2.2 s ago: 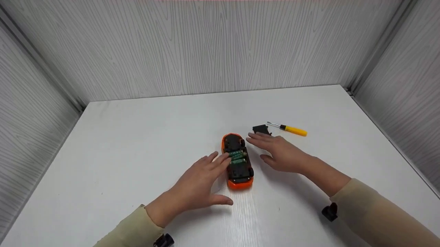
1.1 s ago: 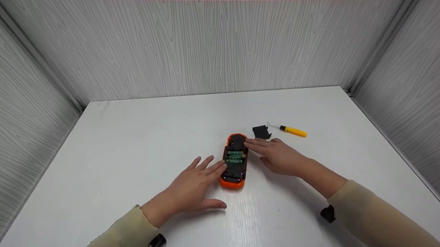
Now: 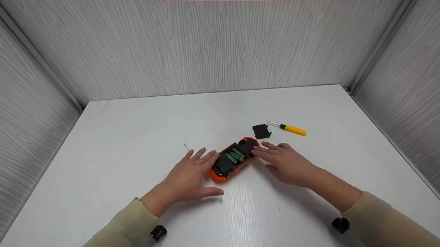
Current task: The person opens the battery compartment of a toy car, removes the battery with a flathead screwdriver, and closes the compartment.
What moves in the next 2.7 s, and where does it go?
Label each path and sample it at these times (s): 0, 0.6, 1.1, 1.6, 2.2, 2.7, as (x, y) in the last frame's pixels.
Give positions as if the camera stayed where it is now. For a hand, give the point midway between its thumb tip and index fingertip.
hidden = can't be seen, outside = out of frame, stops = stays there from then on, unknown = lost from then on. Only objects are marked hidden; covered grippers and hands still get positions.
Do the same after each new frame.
right hand: (257, 156) (257, 164) (256, 169) (256, 167) (251, 156) (241, 146)

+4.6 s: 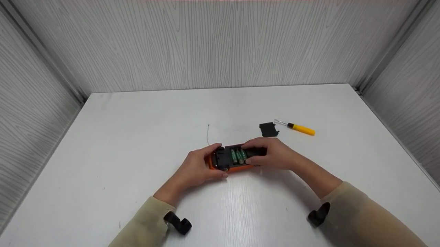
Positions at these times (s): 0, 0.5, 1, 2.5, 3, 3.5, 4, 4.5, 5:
green AA battery: (243, 155) (244, 155) (244, 156) (245, 157) (245, 157) (251, 147) (279, 137) (292, 140) (292, 142)
right hand: (241, 152) (241, 151) (241, 153) (241, 154) (242, 155) (248, 143) (275, 134) (288, 137) (289, 140)

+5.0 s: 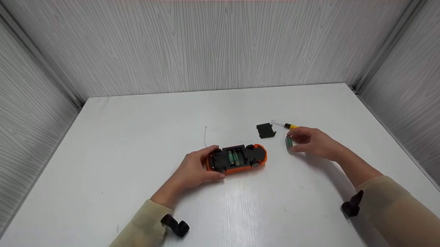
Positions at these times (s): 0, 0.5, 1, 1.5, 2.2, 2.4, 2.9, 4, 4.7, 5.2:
green AA battery: (289, 142) (288, 144) (288, 144) (278, 143) stops
right hand: (286, 140) (285, 142) (285, 141) (284, 142) (284, 141) (284, 140) (284, 135) (238, 152) (233, 156) (233, 157)

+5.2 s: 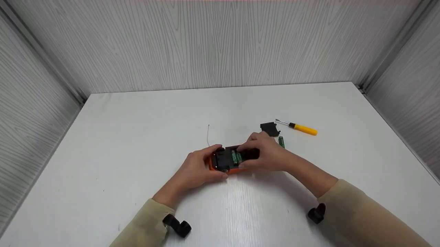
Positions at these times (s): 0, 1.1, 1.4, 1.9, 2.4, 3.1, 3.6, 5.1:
green AA battery: (239, 158) (240, 159) (241, 158) (251, 148) (277, 138) (291, 139) (290, 141) (288, 143)
right hand: (236, 156) (236, 158) (237, 156) (247, 146) (273, 136) (287, 137) (287, 140) (285, 142)

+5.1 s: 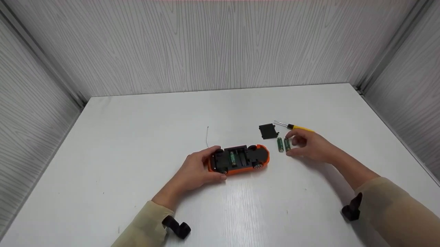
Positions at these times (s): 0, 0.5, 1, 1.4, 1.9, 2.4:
right hand: (284, 144) (284, 143) (284, 142) (285, 139) (280, 132) (254, 139)

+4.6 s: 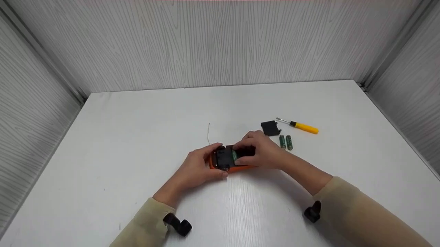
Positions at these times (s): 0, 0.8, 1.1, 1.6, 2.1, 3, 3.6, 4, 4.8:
green AA battery: (234, 156) (235, 156) (235, 156) (235, 158) (236, 158) (256, 140) (284, 135) (293, 137) (297, 141)
right hand: (231, 154) (231, 153) (232, 155) (232, 156) (233, 156) (253, 139) (280, 133) (289, 134) (294, 139)

